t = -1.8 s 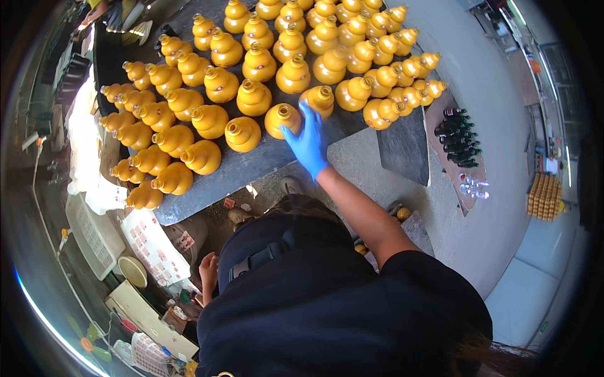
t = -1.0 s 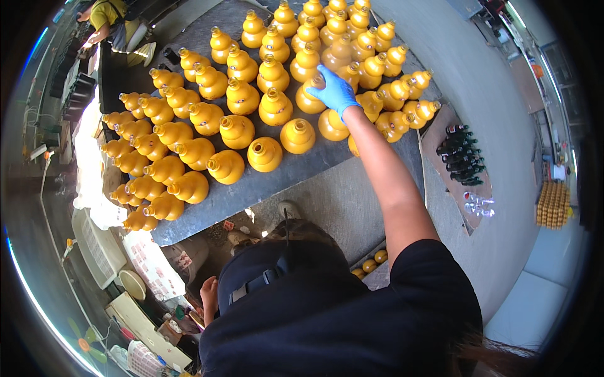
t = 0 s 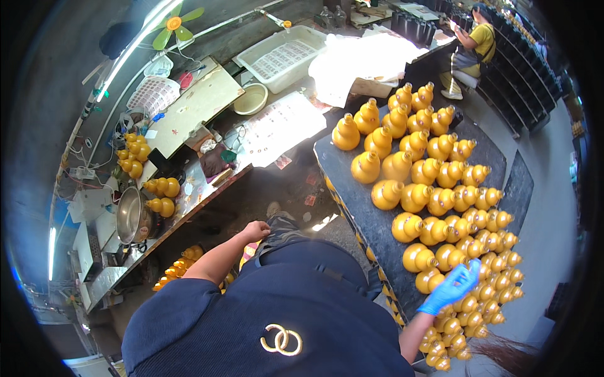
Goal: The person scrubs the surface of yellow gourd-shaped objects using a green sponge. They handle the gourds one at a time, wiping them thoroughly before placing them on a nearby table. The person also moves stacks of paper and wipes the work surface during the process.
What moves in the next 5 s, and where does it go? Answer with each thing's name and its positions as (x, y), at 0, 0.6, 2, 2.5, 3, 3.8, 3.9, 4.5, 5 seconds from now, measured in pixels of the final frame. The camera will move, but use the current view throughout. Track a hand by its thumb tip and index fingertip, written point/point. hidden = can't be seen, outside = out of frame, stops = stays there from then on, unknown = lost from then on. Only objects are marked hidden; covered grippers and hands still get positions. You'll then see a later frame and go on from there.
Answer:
thin-framed eyeglasses: hidden (235, 137) (235, 137) (235, 137) (235, 137) (235, 137) (234, 137) (217, 184) (181, 215)
left hand: (269, 232)/(269, 229) (218, 186)/(221, 183) (101, 108)/(98, 99) (184, 164)/(182, 154) (196, 155)/(196, 150) (203, 168)/(203, 163) (206, 173)/(206, 169) (193, 186)/(200, 186) (162, 236)/(163, 236)
right hand: (463, 267)/(473, 262) (294, 179)/(295, 171) (309, 208)/(311, 211) (280, 247)/(285, 249) (269, 242)/(274, 245) (235, 150)/(235, 144) (236, 148)/(237, 144) (231, 165)/(231, 166) (214, 208)/(216, 207)

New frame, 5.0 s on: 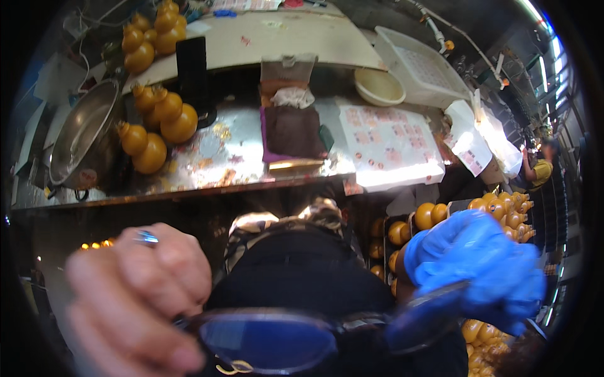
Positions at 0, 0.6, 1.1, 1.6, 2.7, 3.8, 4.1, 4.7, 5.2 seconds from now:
yellow gourd-shaped bottle: (176, 118) (176, 118) (179, 117) (115, 87) (76, 144) (97, 96) (279, 100) (292, 97) (296, 98)
green flat scraper: (326, 138) (331, 136) (335, 134) (355, 133) (326, 126) (334, 141) (313, 154) (375, 191) (389, 203)
left hand: outside/(165, 374) (56, 168)/(45, 158) (168, 93)/(162, 87) (74, 77)/(74, 78) (73, 139)/(74, 138) (63, 74)/(68, 70) (265, 51)/(264, 49) (289, 125)/(299, 88) (290, 122)/(300, 86)
right hand: (487, 324)/(479, 319) (360, 98)/(358, 55) (338, 145)/(319, 117) (357, 140)/(355, 131) (330, 137)/(325, 121) (327, 121)/(324, 127) (283, 120)/(294, 96) (378, 167)/(379, 161) (397, 185)/(399, 174)

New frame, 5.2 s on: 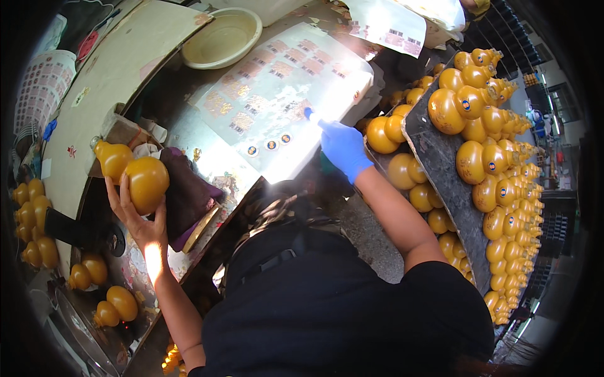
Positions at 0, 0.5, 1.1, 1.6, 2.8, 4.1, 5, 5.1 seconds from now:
green flat scraper: (327, 160) (328, 140) (329, 150) (326, 148) hidden (349, 149) (318, 147) (276, 150)
left hand: (158, 197)/(124, 174) (285, 162)/(294, 130) (286, 154)/(287, 128) (278, 161)/(284, 136) (152, 243)/(141, 232) (136, 252)/(124, 238) (171, 204)/(115, 188) (172, 197)/(122, 180)
right hand: (323, 131)/(316, 116) (323, 111)/(318, 115) (324, 125)/(319, 126) (320, 125)/(315, 124) (344, 88)/(335, 100) (333, 113)/(337, 116) (276, 113)/(281, 112) (221, 129)/(225, 123)

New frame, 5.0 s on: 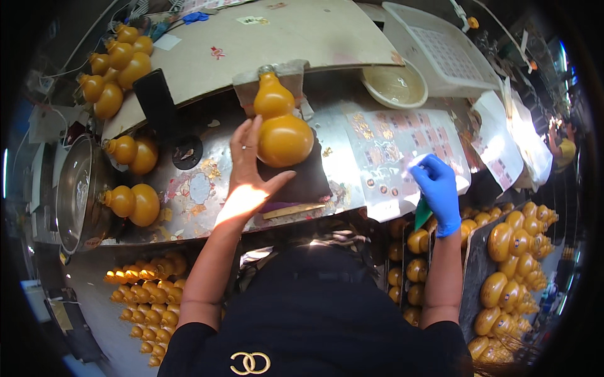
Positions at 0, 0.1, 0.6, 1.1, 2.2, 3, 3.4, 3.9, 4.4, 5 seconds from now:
green flat scraper: (422, 213) (406, 197) (349, 170) (340, 180) (372, 163) (393, 177) (339, 185) (333, 188) (305, 158) (319, 159)
barcode decal label: hidden (381, 155) (286, 151) (286, 145) stops
left hand: (289, 172)/(258, 119) (291, 167)/(268, 119) (288, 170)/(253, 113) (280, 146)/(258, 113) (278, 147)/(259, 118) (276, 148)/(260, 119) (279, 147)/(260, 118) (280, 153)/(260, 120) stops
right hand: (412, 170)/(414, 172) (381, 154)/(382, 151) (299, 147)/(299, 143) (294, 135)/(307, 127) (365, 130)/(356, 114) (383, 138)/(382, 127) (302, 138)/(305, 128) (291, 149)/(298, 128) (307, 163)/(312, 141) (317, 159)/(327, 146)

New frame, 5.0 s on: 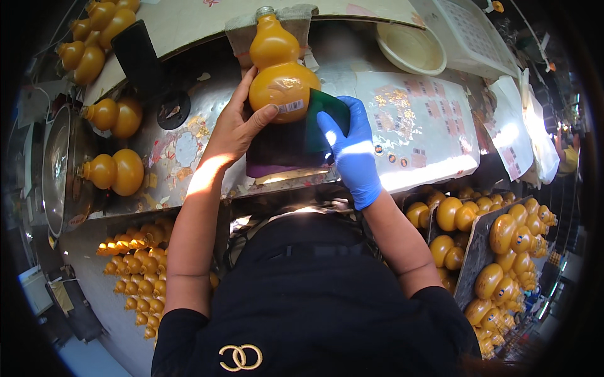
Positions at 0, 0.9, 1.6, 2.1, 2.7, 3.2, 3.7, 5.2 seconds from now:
green flat scraper: (324, 118) (333, 119) (333, 120) (329, 130) (327, 126) (319, 95) (310, 82) (350, 151)
barcode decal label: (289, 102) (286, 104) (286, 104) (286, 106) (289, 107) (287, 106) (290, 107) (279, 70)
left hand: (280, 106)/(258, 68) (273, 78)/(267, 66) (272, 77)/(266, 64) (261, 83)/(255, 68) (257, 74)/(258, 65) (268, 79)/(257, 62) (264, 76)/(258, 61) (282, 112)/(261, 39)
right hand: (321, 118)/(334, 104) (291, 77)/(303, 91) (290, 78)/(304, 93) (303, 80)/(303, 82) (313, 71)/(304, 89) (315, 95)/(328, 78) (309, 77)/(317, 59) (291, 105)/(315, 65)

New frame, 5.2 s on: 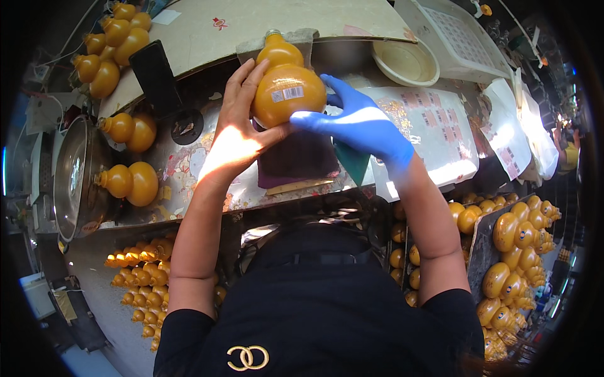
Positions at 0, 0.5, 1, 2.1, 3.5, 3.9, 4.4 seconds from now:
yellow gourd-shaped bottle: (287, 85) (285, 88) (280, 86) (284, 97) (289, 95) (289, 95) (287, 105)
green flat scraper: (353, 161) (351, 141) (348, 139) (332, 168) (285, 137) (283, 148) (293, 91)
barcode decal label: (288, 90) (291, 98) (284, 90) (285, 126) hidden (297, 125) (299, 129)
left hand: (291, 128)/(272, 62) (288, 129)/(277, 70) (284, 128)/(271, 68) (268, 104)/(259, 81) (265, 98)/(264, 82) (259, 86)/(274, 80) (270, 58)/(283, 70)
right hand: (300, 121)/(319, 84) (288, 121)/(292, 97) (282, 117)/(295, 100) (296, 118)/(311, 101) (303, 155)/(290, 144) (298, 146)/(295, 131) (291, 88)/(286, 72)

